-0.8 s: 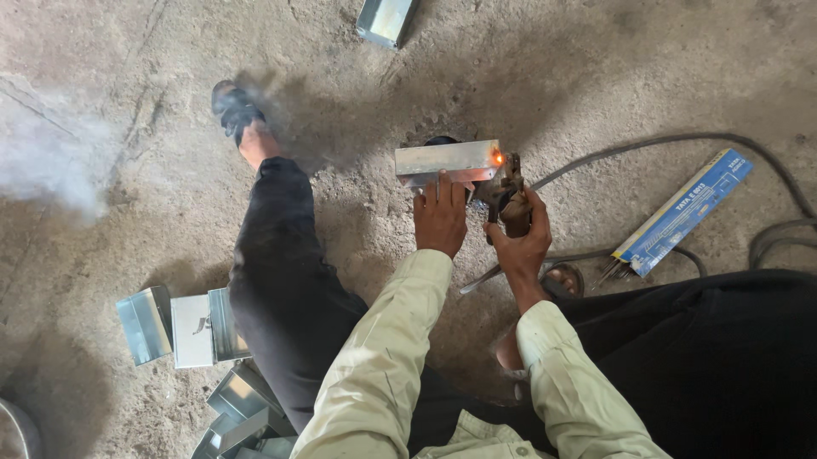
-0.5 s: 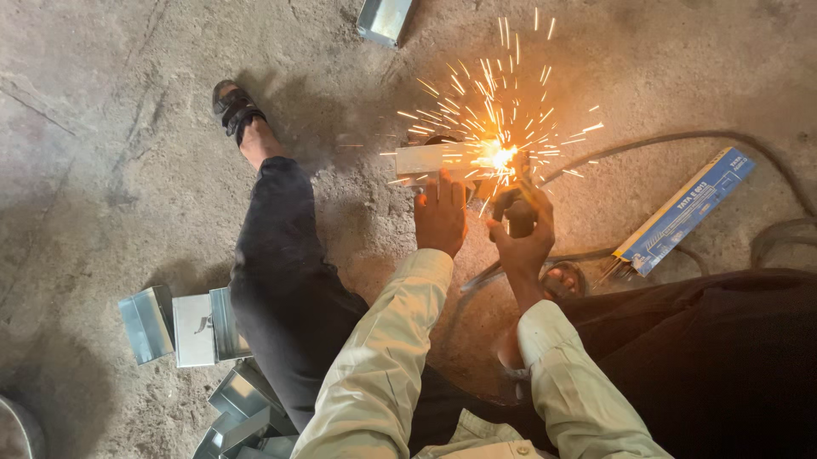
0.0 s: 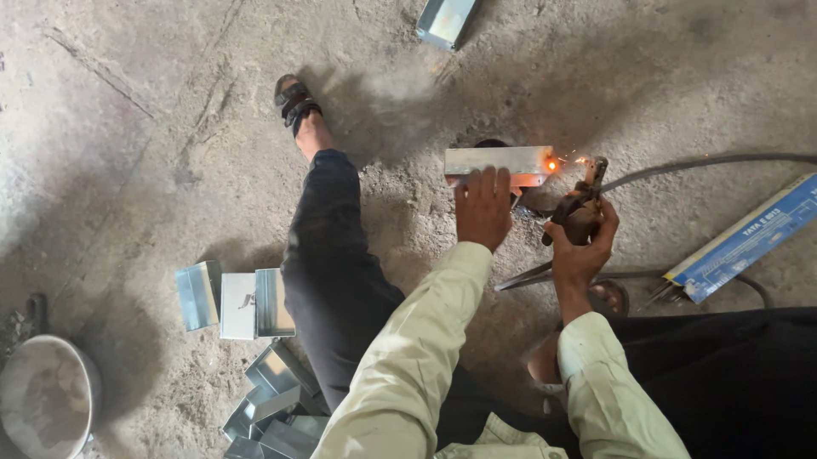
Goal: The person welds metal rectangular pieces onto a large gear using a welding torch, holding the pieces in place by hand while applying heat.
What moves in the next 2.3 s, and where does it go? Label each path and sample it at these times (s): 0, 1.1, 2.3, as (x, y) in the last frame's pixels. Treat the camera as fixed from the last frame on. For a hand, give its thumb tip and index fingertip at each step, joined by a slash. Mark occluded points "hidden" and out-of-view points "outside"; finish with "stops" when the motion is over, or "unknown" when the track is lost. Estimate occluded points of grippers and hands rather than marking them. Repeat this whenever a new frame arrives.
rectangular sheet metal box: (499, 164) (478, 157) (487, 164)
welding electrode holder with cable: (582, 207) (562, 203) (548, 183)
left hand: (499, 193)/(501, 167) (479, 168)/(482, 141) (447, 85)/(446, 57)
right hand: (547, 225)/(599, 198) (532, 226)/(578, 195) (525, 210)/(564, 171)

